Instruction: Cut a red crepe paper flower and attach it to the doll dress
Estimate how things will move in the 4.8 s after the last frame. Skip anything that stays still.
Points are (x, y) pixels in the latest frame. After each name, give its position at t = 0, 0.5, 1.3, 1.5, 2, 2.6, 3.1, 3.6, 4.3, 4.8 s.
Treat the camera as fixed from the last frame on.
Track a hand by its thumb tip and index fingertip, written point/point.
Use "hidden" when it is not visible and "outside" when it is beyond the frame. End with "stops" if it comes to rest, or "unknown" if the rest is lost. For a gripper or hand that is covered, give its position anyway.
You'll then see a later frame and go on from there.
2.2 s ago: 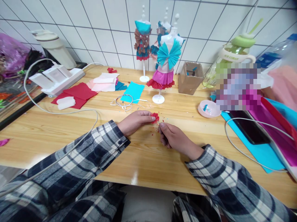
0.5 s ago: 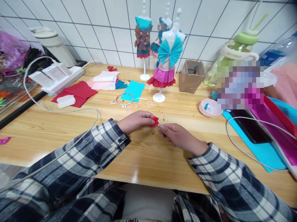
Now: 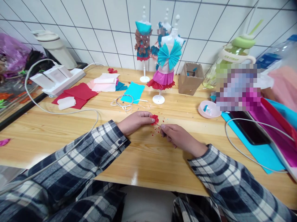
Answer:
red crepe paper flower: (155, 120) (156, 119) (154, 120) (155, 123) (155, 123) (154, 121) (156, 123) (156, 122) (158, 126) (157, 122)
small black thread snips: (161, 128) (163, 128) (163, 129) (162, 130) (161, 130) (166, 124) (171, 122) stops
left hand: (157, 120)/(156, 122) (158, 121)/(156, 122) (156, 122)/(156, 123) (157, 124)/(156, 125) (157, 125)/(156, 126) (156, 122)/(156, 124) (159, 124)/(157, 125) (158, 124)/(157, 125) (158, 128)/(163, 123) (160, 127)/(160, 127)
right hand: (161, 125)/(164, 137) (162, 123)/(164, 135) (162, 125)/(165, 137) (161, 126)/(164, 138) (160, 126)/(165, 139) (164, 123)/(169, 135) (160, 127)/(160, 127) (164, 121)/(164, 129) (162, 126)/(162, 128) (160, 124)/(162, 127)

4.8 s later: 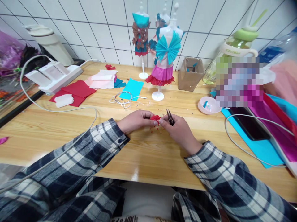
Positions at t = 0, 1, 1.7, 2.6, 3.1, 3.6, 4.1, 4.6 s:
small black thread snips: (170, 118) (166, 123) (163, 125) (161, 124) (160, 126) (160, 127) (162, 124) (162, 125)
left hand: (159, 124)/(159, 123) (157, 117)/(157, 119) (157, 118)/(157, 119) (157, 119)/(158, 121) (156, 122)/(157, 123) (157, 123)/(156, 123) (156, 117)/(156, 119) (157, 118)/(158, 119)
right hand: (159, 121)/(161, 123) (166, 114)/(165, 128) (161, 119)/(166, 130) (160, 120)/(162, 135) (159, 123)/(162, 137) (157, 124)/(163, 137) (162, 118)/(162, 132) (161, 119)/(164, 132)

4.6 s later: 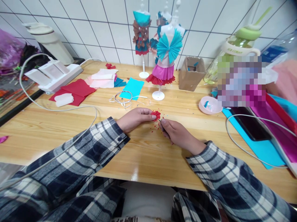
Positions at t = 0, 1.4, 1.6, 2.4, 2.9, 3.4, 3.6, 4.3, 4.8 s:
small black thread snips: (162, 125) (161, 127) (161, 127) (161, 125) (161, 125) (161, 126) (161, 127) (164, 124) (170, 120)
right hand: (161, 119)/(165, 132) (159, 123)/(166, 135) (159, 124)/(166, 135) (161, 119)/(165, 133) (160, 121)/(166, 133) (160, 122)/(163, 134) (159, 123)/(163, 135) (160, 121)/(166, 133) (159, 124)/(159, 123)

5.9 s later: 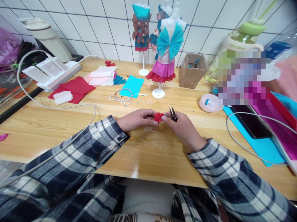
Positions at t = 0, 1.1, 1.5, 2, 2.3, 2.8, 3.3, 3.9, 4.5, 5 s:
red crepe paper flower: (159, 117) (156, 116) (154, 109) (156, 111) (156, 111) (156, 115) (156, 115) (155, 114) (156, 116) (156, 117)
small black thread snips: (173, 115) (172, 116) (160, 118) (159, 119) (159, 119) (159, 122) (159, 123) (166, 116) (163, 121) (162, 123)
left hand: (160, 124)/(162, 121) (158, 122)/(160, 120) (156, 114)/(159, 114) (158, 115)/(161, 115) (158, 116)/(161, 115) (158, 120)/(161, 120) (158, 120)/(160, 120) (157, 119)/(160, 119) (157, 121)/(161, 121) (158, 122)/(160, 122)
right hand: (161, 118)/(162, 120) (162, 117)/(162, 119) (161, 118)/(159, 127) (158, 120)/(162, 128) (158, 120)/(161, 128) (161, 120)/(161, 131) (159, 122)/(166, 133) (162, 117)/(163, 127) (160, 118)/(162, 134) (159, 119)/(163, 135)

